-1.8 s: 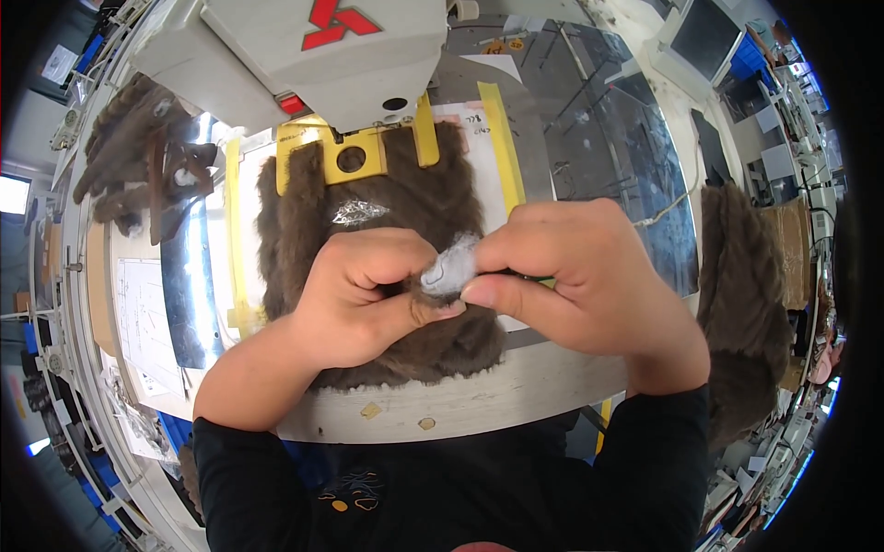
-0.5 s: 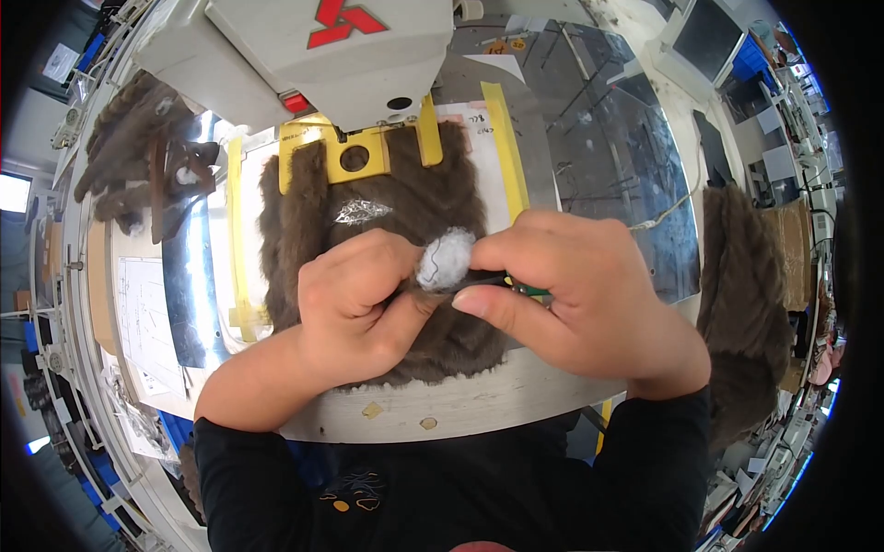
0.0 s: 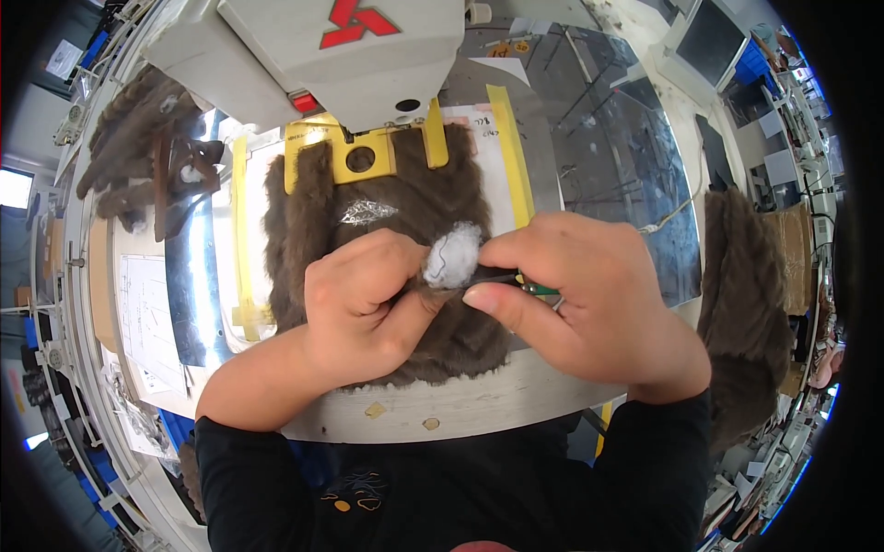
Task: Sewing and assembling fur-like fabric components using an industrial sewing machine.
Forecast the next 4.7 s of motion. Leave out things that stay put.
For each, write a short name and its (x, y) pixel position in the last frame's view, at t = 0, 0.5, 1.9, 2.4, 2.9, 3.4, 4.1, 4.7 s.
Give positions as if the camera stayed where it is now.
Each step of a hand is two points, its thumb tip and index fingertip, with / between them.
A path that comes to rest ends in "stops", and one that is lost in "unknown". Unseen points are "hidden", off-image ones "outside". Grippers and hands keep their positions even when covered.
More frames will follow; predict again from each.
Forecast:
green-handled thread snips: (525, 284) (509, 290) (496, 287) (556, 196) (539, 259) (531, 278) (530, 284) (530, 273)
tuft of white stuffing: (453, 257) (457, 257) (461, 256) (471, 269) (455, 256) (465, 275) (472, 281) (473, 267)
left hand: (431, 283)/(428, 273) (432, 291)/(430, 280) (425, 291)/(433, 276) (453, 303)/(429, 294) (462, 304)/(425, 297) (471, 336)/(423, 320) (465, 345)/(450, 328) (463, 330)/(438, 316)
right hand: (479, 297)/(499, 276) (470, 307)/(490, 282) (476, 309)/(495, 288) (512, 213)/(525, 193) (488, 278)/(492, 264) (484, 302)/(497, 291) (484, 314)/(495, 293) (485, 297)/(500, 288)

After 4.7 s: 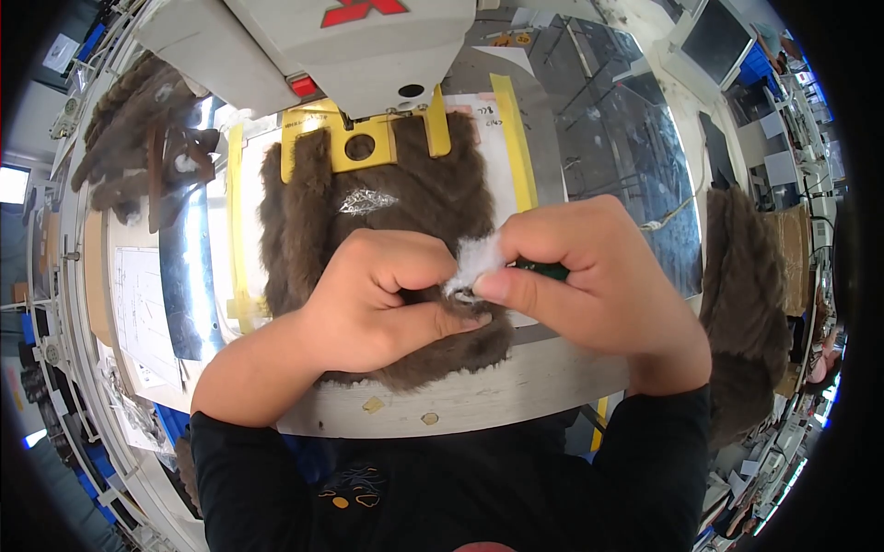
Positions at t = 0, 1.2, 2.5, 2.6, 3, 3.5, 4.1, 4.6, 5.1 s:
brown fur handle strap: (307, 248) (308, 251) (305, 237) (305, 233) (304, 245) (312, 248) (317, 214) (419, 252) (393, 269)
green-handled thread snips: (539, 269) (530, 275) (665, 111) (665, 114) (667, 134) (667, 134) hidden hidden hidden
tuft of white stuffing: (477, 261) (463, 284) hidden hidden hidden hidden hidden hidden hidden
left hand: (465, 325)/(439, 310) (468, 349)/(461, 323) (463, 277)/(404, 274) (465, 278)/(405, 276) (469, 288)/(420, 240) (447, 282)/(487, 229) (410, 222)/(432, 175) (405, 197)/(413, 174) (393, 192)/(398, 178)
right hand: (490, 292)/(505, 283) (483, 306)/(482, 282) (655, 117)/(685, 89) (615, 122)/(640, 83) (469, 297)/(461, 250) (485, 188)/(489, 182) (431, 146)/(431, 125) (431, 139)/(434, 114) (439, 127)/(433, 103)

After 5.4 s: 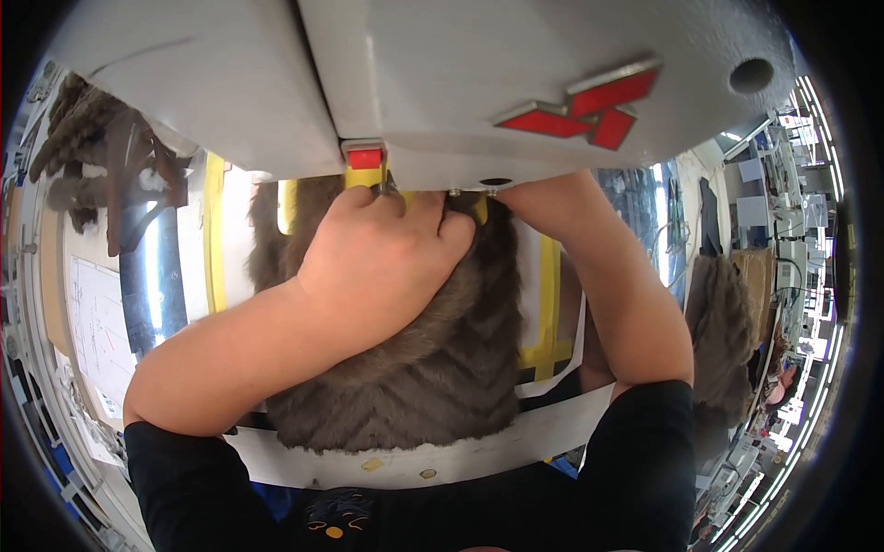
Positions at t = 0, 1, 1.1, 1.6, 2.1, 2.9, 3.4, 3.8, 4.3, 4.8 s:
brown fur handle strap: (407, 345) (411, 339) (420, 331) (409, 337) (409, 335) (414, 338) (329, 238) (344, 237) (345, 226) (337, 203)
left hand: (413, 253)/(425, 235) (422, 246)/(431, 232) (424, 248)/(434, 231) (415, 242)/(425, 224) (421, 243)/(423, 234) (421, 248)/(424, 239) (425, 297)/(454, 243) (429, 295)/(449, 237) (432, 267)/(449, 214) (408, 264)/(430, 205)
right hand: (471, 176)/(469, 143) (500, 196)/(477, 173) (509, 227)/(467, 210) (489, 213)/(462, 204) (490, 216)/(464, 209) (501, 215)/(465, 206) (509, 203)/(477, 193) (513, 194)/(492, 188) (505, 173)/(493, 154) (511, 170)/(499, 154)

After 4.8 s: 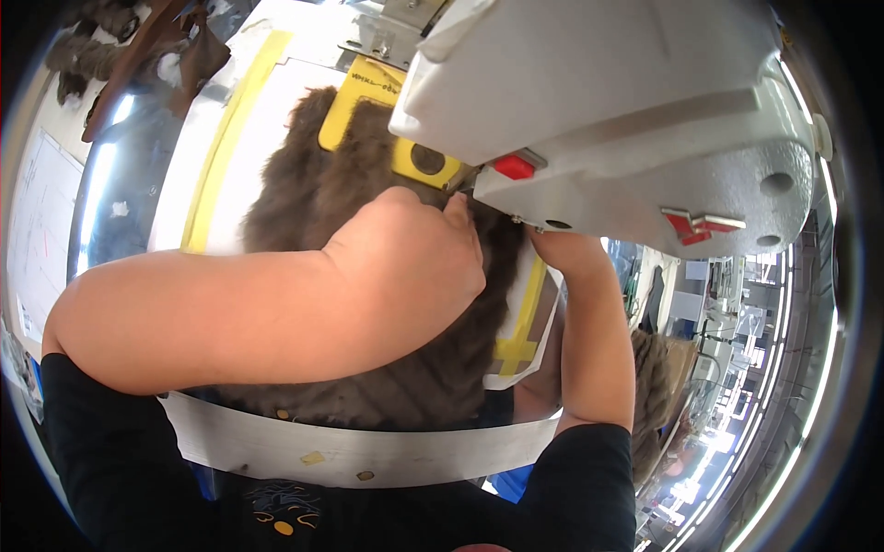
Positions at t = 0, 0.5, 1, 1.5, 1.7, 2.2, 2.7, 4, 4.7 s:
brown fur panel with silver emblem: (407, 366) (416, 351) (447, 346) (448, 347) (437, 347) (448, 355) (440, 359) (501, 366) (478, 424)
brown fur handle strap: (352, 179) (419, 317) (382, 313) (375, 325) (369, 329) (385, 354) (377, 359) (463, 359) (501, 413)
left hand: (418, 265)/(454, 217) (406, 256)/(446, 210) (413, 228)/(442, 203) (399, 236)/(447, 210) (356, 255)/(437, 216) (361, 295)/(451, 247) (364, 278)/(444, 239) (425, 369)/(455, 341) (453, 437)/(465, 424)
right hand: (518, 209)/(512, 192) (520, 237)/(507, 212) (487, 250)/(466, 222) (478, 252)/(460, 231) (475, 259)/(459, 241) (482, 277)/(478, 277) (491, 279)/(474, 274) (532, 314)/(522, 282) (558, 363)/(570, 325)

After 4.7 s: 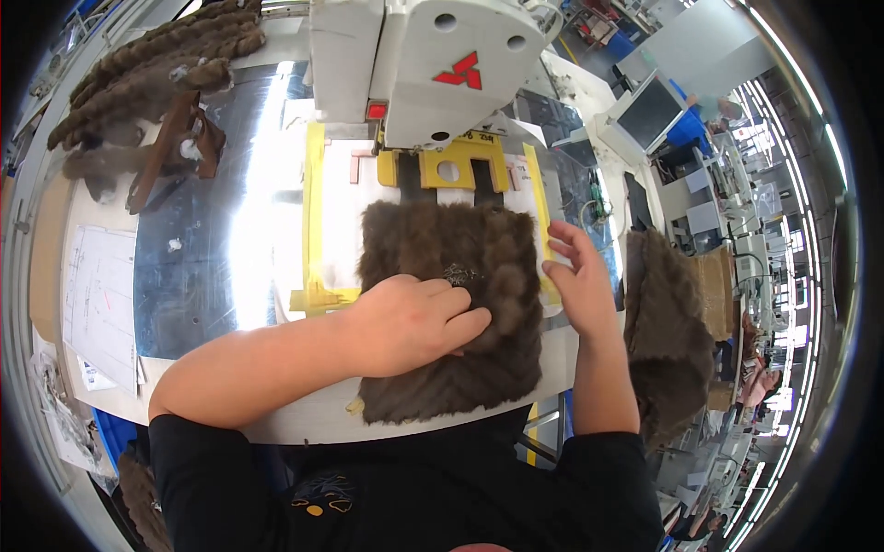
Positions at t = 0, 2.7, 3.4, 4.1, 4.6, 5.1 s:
left hand: (460, 347)/(462, 329) (445, 325)/(448, 296) (75, 360)/(76, 365) (133, 478)/(123, 473) (151, 491)/(135, 473) (157, 491)/(138, 472)
right hand: (542, 269)/(539, 234) (716, 341)/(631, 320) (737, 392)/(629, 530) (390, 248)/(383, 270) (385, 258)/(380, 275) (382, 264)/(380, 278)

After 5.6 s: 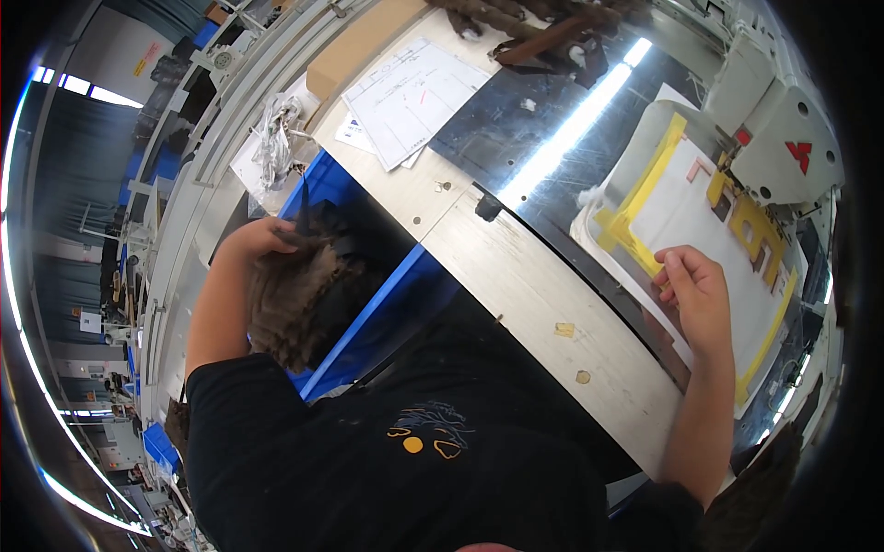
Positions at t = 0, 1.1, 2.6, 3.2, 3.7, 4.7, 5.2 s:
brown fur panel with black straps: (298, 287) (478, 147) (628, 353) (664, 319) (670, 319) (681, 311) (686, 297)
left hand: (293, 253)/(288, 248) (354, 68)/(363, 32) (677, 200)/(678, 189) (696, 150)/(690, 130) (669, 156)/(664, 132) (659, 227)/(675, 203) (674, 202)/(684, 176)
right hand: (668, 254)/(656, 263) (638, 299)/(655, 239) (748, 316)/(744, 332) (779, 261)/(779, 281) (786, 288)/(788, 287) (738, 344)/(747, 328) (748, 311)/(755, 299)

